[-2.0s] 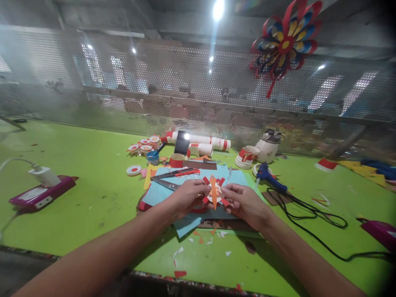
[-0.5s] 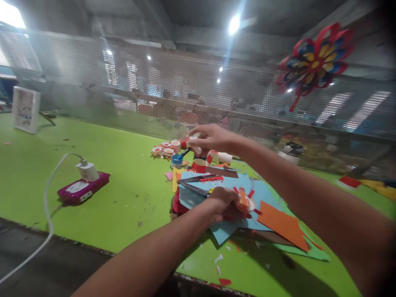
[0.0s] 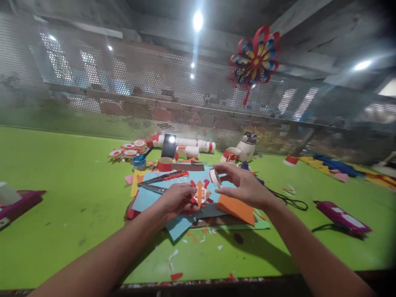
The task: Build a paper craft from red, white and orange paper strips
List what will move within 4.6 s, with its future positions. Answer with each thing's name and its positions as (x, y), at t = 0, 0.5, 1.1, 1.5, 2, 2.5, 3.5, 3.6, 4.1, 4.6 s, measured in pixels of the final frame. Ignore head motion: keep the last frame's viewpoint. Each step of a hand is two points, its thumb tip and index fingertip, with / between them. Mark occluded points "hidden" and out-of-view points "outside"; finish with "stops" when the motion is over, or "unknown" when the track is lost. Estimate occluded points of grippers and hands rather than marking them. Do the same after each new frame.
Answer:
round white patterned paper cap with red center: (215, 177) (219, 178) (223, 178) (223, 178) (223, 180) (220, 182) stops
right hand: (216, 191)/(210, 170) (222, 190)/(218, 169) (226, 186)/(221, 167) (219, 186)/(219, 168) (218, 187)/(220, 170) (215, 190)/(217, 171) (217, 189)/(220, 170) (216, 189)/(219, 171) (218, 195)/(217, 172) (224, 194)/(217, 173)

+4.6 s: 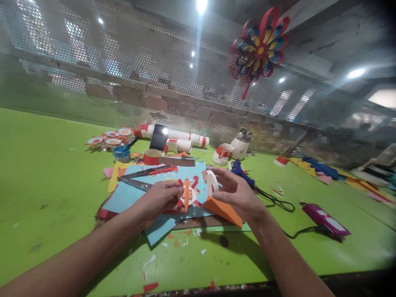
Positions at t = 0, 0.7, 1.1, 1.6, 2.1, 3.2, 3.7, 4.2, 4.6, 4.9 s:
round white patterned paper cap with red center: (211, 182) (206, 184) (212, 184) (210, 185) (199, 188) stops
left hand: (190, 190)/(186, 194) (191, 192)/(186, 195) (192, 193)/(186, 195) (192, 193)/(188, 193) (191, 193)/(188, 193) (196, 193)/(195, 193) (193, 196)/(193, 190) (193, 197)/(192, 187) stops
right hand: (212, 196)/(208, 171) (206, 196)/(204, 173) (216, 195)/(208, 172) (213, 194)/(206, 171) (200, 198)/(199, 177) (193, 197)/(201, 181) (191, 198)/(200, 180) stops

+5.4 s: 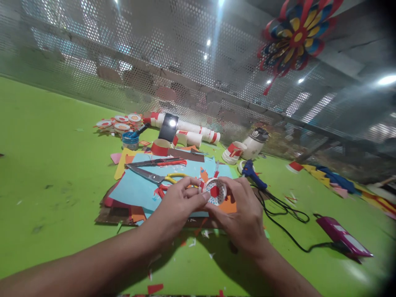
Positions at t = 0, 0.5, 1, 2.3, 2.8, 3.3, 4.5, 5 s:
white paper disc with red tabs and orange strip: (206, 185) (203, 186) (204, 188) (207, 187) (208, 186) (206, 188) (215, 190) (213, 191)
round white patterned paper cap with red center: (215, 192) (209, 187) (208, 188) (215, 188) (217, 188) (216, 188) (209, 196) (207, 197)
left hand: (214, 193)/(204, 188) (207, 188)/(201, 186) (205, 188)/(204, 189) (215, 192)/(208, 182) (217, 190)/(211, 178) (213, 190)/(209, 176) (221, 203)/(207, 184) (221, 202)/(206, 186)
right hand: (207, 199)/(218, 181) (209, 197)/(219, 178) (213, 188)/(213, 183) (209, 199)/(220, 174) (212, 205)/(221, 173) (228, 194)/(226, 176) (226, 193)/(226, 197) (226, 193)/(225, 198)

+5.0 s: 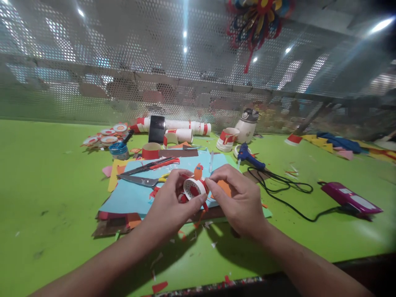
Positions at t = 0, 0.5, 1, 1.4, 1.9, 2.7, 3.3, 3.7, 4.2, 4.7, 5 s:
white paper disc with red tabs and orange strip: (199, 183) (199, 184) (185, 179) (188, 182) (187, 183) (185, 185) (184, 185) (194, 181) (195, 183) (189, 177) (188, 174)
round white patterned paper cap with red center: (194, 190) (194, 191) (192, 177) (195, 179) (194, 180) (192, 183) (191, 183) (189, 184) (189, 184) (185, 182) (184, 182)
left hand: (209, 192)/(194, 179) (208, 191)/(194, 179) (190, 173)/(185, 172) (192, 174)/(188, 175) (193, 175)/(188, 176) (194, 176)/(187, 177) (195, 178)/(185, 175) (198, 182)/(185, 168) (200, 180)/(185, 167) (200, 181)/(182, 162) (198, 184)/(183, 162)
right hand: (211, 182)/(210, 187) (208, 183)/(207, 187) (198, 191)/(202, 198) (204, 189)/(205, 201) (203, 189)/(204, 201) (202, 190)/(201, 201) (199, 193)/(198, 203) (203, 182)/(199, 183) (200, 188)/(195, 190) (198, 193)/(193, 186) (197, 192)/(193, 186)

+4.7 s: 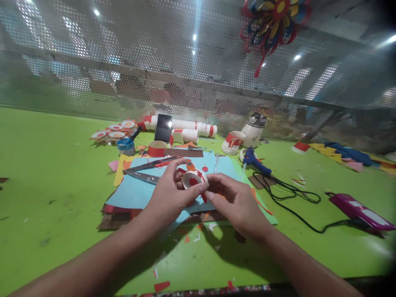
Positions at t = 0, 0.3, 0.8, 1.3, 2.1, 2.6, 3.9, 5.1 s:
white paper disc with red tabs and orange strip: (197, 177) (196, 174) (202, 170) (208, 173) (205, 178) (206, 180) (211, 185) (212, 187)
round white patterned paper cap with red center: (192, 181) (192, 182) (200, 180) (209, 179) (213, 179) (217, 182) (222, 187) (224, 190)
left hand: (209, 181)/(190, 162) (206, 185)/(191, 161) (203, 178)/(196, 165) (204, 177)/(204, 171) (207, 182)/(210, 166) (209, 193)/(212, 169) (215, 204)/(220, 172) (213, 205)/(219, 173)
right hand: (206, 193)/(201, 186) (204, 193)/(201, 186) (208, 187)/(204, 180) (219, 174)/(209, 175) (229, 188)/(229, 185) (222, 203)/(221, 208) (228, 208)/(227, 219) (228, 208)/(227, 220)

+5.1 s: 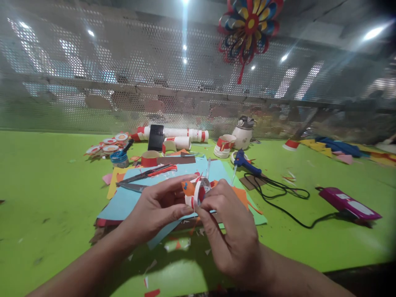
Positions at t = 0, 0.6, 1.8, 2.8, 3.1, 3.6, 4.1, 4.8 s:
white paper disc with red tabs and orange strip: (191, 193) (189, 191) (191, 192) (188, 193) (188, 197) stops
round white patterned paper cap with red center: (201, 195) (200, 194) (191, 196) (188, 193) (188, 197) (189, 198) (187, 202) (189, 198)
left hand: (191, 210)/(198, 179) (189, 208)/(197, 177) (182, 192)/(188, 192) (186, 185)/(191, 193) (190, 190)/(189, 196) (181, 179)/(189, 191) (179, 180)/(185, 194) (193, 195)/(194, 191)
right hand: (205, 212)/(202, 222) (204, 214)/(197, 223) (200, 187)/(198, 191) (202, 185)/(198, 187) (196, 188)/(196, 192) (194, 189)/(196, 194) (191, 193)/(192, 194) (197, 185)/(194, 190)

